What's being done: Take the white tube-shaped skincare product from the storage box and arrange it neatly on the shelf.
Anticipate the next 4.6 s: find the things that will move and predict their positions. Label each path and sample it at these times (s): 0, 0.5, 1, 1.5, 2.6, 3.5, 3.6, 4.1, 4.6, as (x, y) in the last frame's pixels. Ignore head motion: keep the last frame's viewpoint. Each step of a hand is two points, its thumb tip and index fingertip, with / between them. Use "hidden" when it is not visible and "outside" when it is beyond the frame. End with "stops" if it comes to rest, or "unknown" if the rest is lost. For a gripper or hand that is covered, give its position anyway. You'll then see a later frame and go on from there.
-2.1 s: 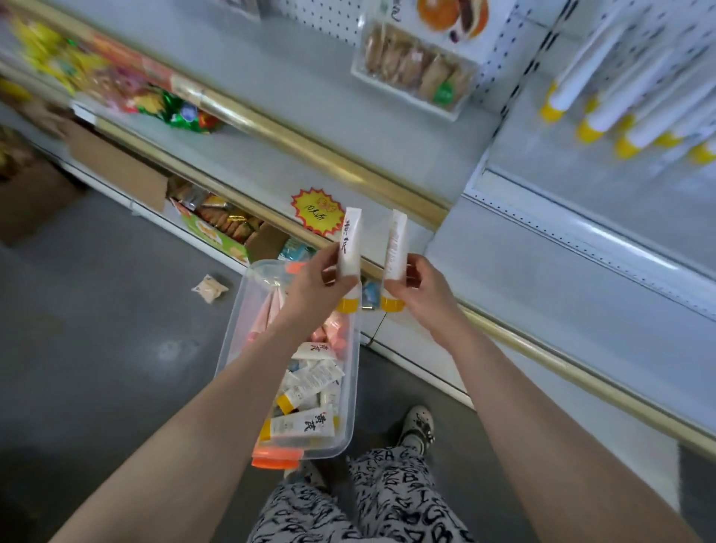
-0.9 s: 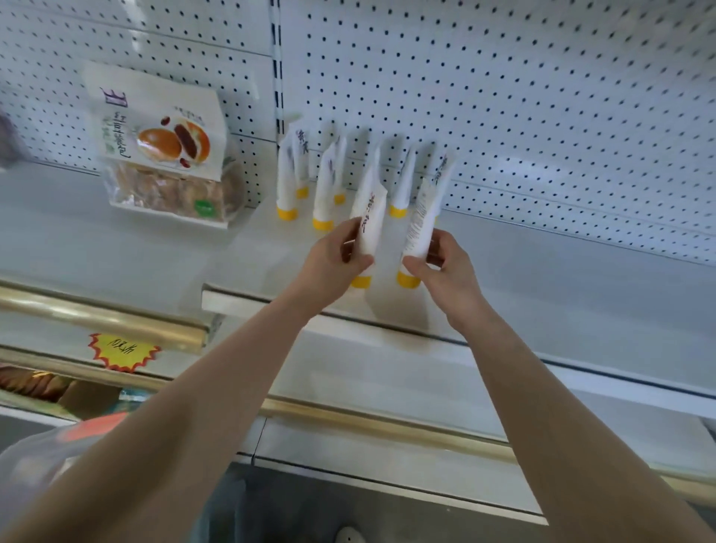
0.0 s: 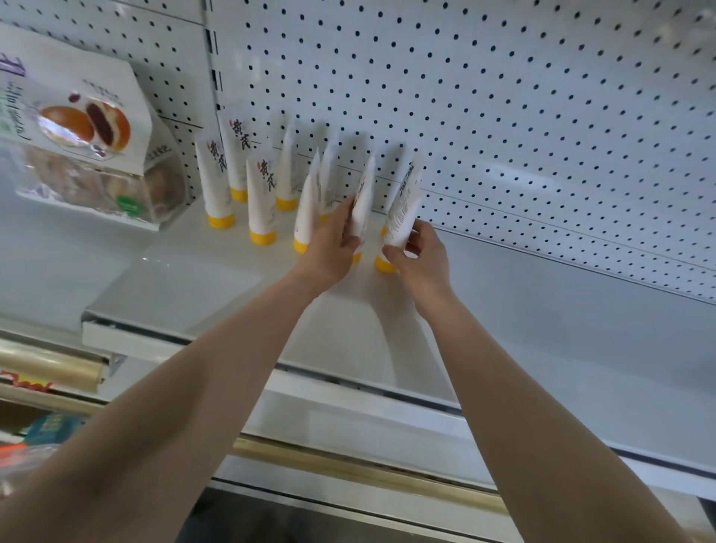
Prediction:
left hand: (353, 239)/(355, 199) (351, 257)/(341, 218) (227, 312)/(243, 266) outside outside outside outside outside outside
right hand: (385, 249)/(401, 225) (389, 259)/(421, 232) (289, 307)/(306, 275) (4, 435)/(10, 401) outside outside outside outside outside

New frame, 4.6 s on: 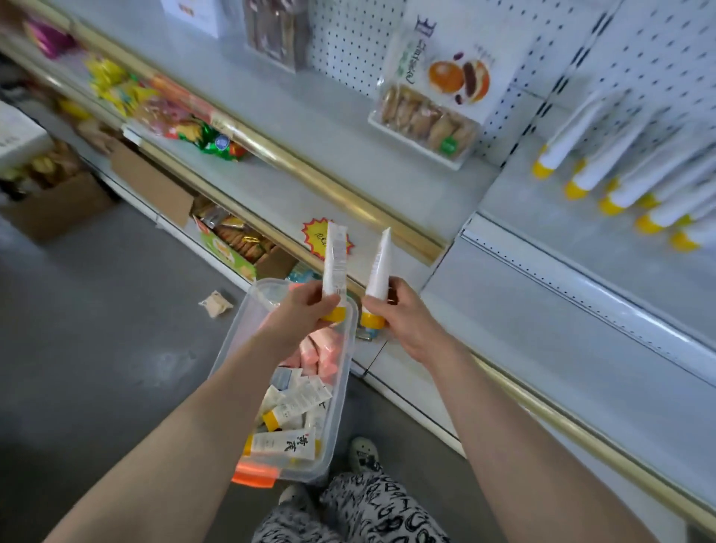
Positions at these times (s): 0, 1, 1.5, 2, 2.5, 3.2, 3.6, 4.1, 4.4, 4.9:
white tube with yellow cap: (335, 271) (542, 162) (545, 159) (555, 155) stops
white tube with yellow cap: (378, 279) (587, 194) (603, 178) (599, 174) stops
white tube with yellow cap: (296, 403) (296, 403) (296, 403) (296, 403) (296, 403) (296, 403) (296, 403) (296, 403) (292, 405) (296, 385)
left hand: (337, 300)/(340, 290) (526, 201)/(531, 170) (533, 192)/(536, 164) (540, 190)/(543, 163) (547, 187)/(544, 154) (449, 212)/(451, 186) (302, 282)/(303, 260) (260, 371)/(258, 351) (256, 395)/(255, 378) (256, 409)/(259, 395)
right hand: (359, 299)/(372, 284) (555, 215)/(579, 193) (571, 200)/(597, 181) (572, 197)/(597, 177) (572, 196)/(600, 177) (484, 222)/(507, 205) (340, 289)/(349, 271) (289, 364)/(299, 360) (295, 395)/(312, 393) (289, 391)/(306, 364)

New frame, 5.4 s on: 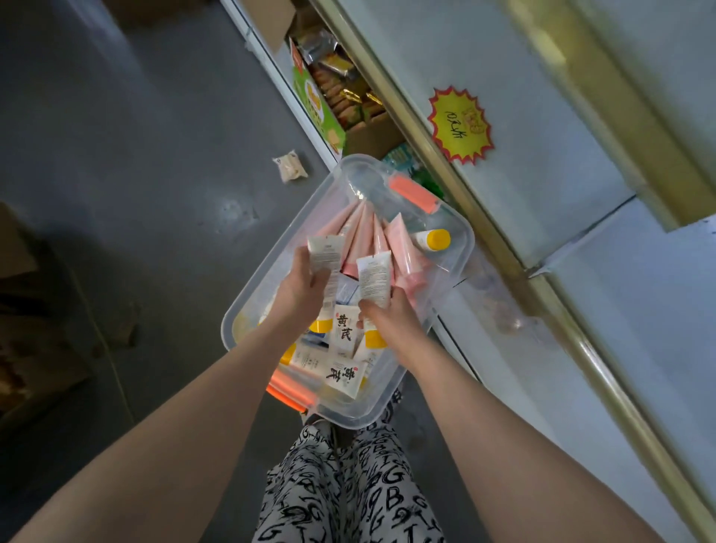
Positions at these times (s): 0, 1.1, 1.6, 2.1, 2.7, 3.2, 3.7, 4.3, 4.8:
white tube with yellow cap: (324, 282) (654, 255) outside outside outside outside outside stops
white tube with yellow cap: (375, 298) outside outside outside outside outside outside stops
left hand: (323, 266)/(318, 255) (671, 288)/(690, 203) outside outside outside outside outside (682, 201)/outside (349, 261)/(352, 224)
right hand: (359, 302)/(371, 294) outside outside outside outside outside outside (692, 271)/outside (395, 292)/(409, 269)

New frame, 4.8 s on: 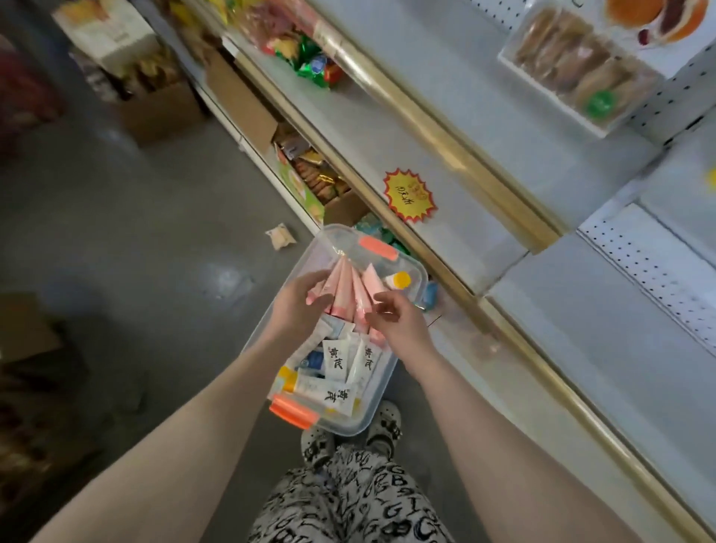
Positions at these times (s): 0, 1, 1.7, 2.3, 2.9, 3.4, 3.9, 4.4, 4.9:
white tube with yellow cap: (307, 345) (304, 339) (309, 332) (381, 269) (612, 240) outside outside outside outside
white tube with yellow cap: (320, 391) (322, 381) (347, 324) (419, 289) (680, 272) outside outside outside outside
left hand: (329, 297)/(329, 272) (296, 354)/(295, 329) (312, 333)/(304, 327) (377, 278)/(382, 260) (577, 265)/(602, 229) outside outside outside outside
right hand: (363, 315)/(372, 299) (302, 383)/(303, 358) (358, 320)/(360, 321) (410, 304)/(410, 291) (606, 291)/(647, 262) outside outside outside outside

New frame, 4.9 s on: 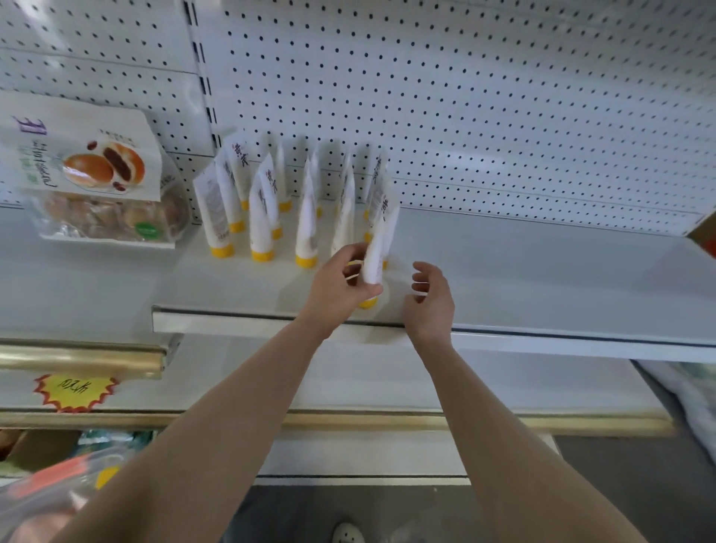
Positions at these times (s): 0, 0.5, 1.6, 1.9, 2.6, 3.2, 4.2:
white tube with yellow cap: (375, 257) (383, 246) hidden hidden hidden hidden (400, 250)
white tube with yellow cap: outside outside outside outside outside outside (66, 475)
white tube with yellow cap: outside outside outside outside outside outside (93, 494)
left hand: (380, 291)/(373, 251) (389, 288)/(371, 245) outside outside outside outside (74, 498)/(75, 447)
right hand: (419, 300)/(416, 265) (414, 307)/(408, 276) (52, 526)/(48, 501) outside outside outside (115, 479)/(135, 437)

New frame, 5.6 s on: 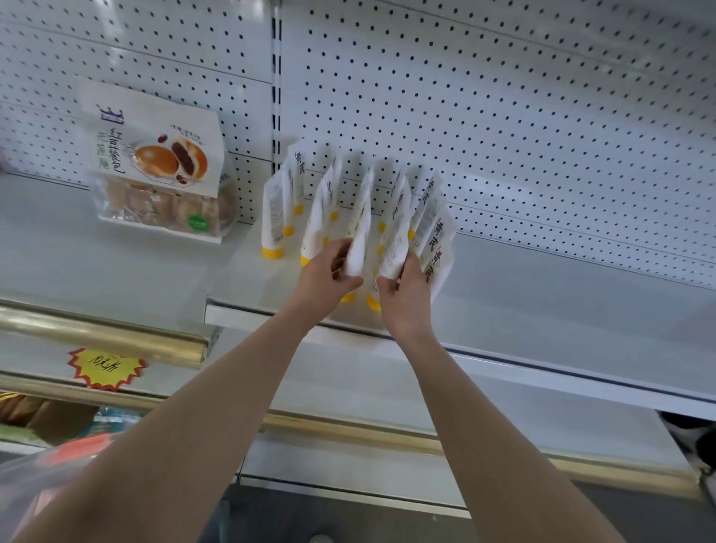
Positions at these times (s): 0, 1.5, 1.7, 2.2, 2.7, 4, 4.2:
white tube with yellow cap: (356, 254) (332, 279) stops
white tube with yellow cap: (390, 261) (317, 328) stops
white tube with yellow cap: (129, 463) (129, 463) (129, 463) (129, 463) (121, 473) (93, 497) (109, 466)
left hand: (360, 281)/(356, 244) outside outside outside outside outside outside/(3, 510)
right hand: (386, 279)/(394, 249) (68, 518)/(97, 466) outside/(60, 528) (75, 519)/(80, 485) (118, 477)/(121, 457) (54, 539)/(67, 523) (64, 524)/(77, 489)

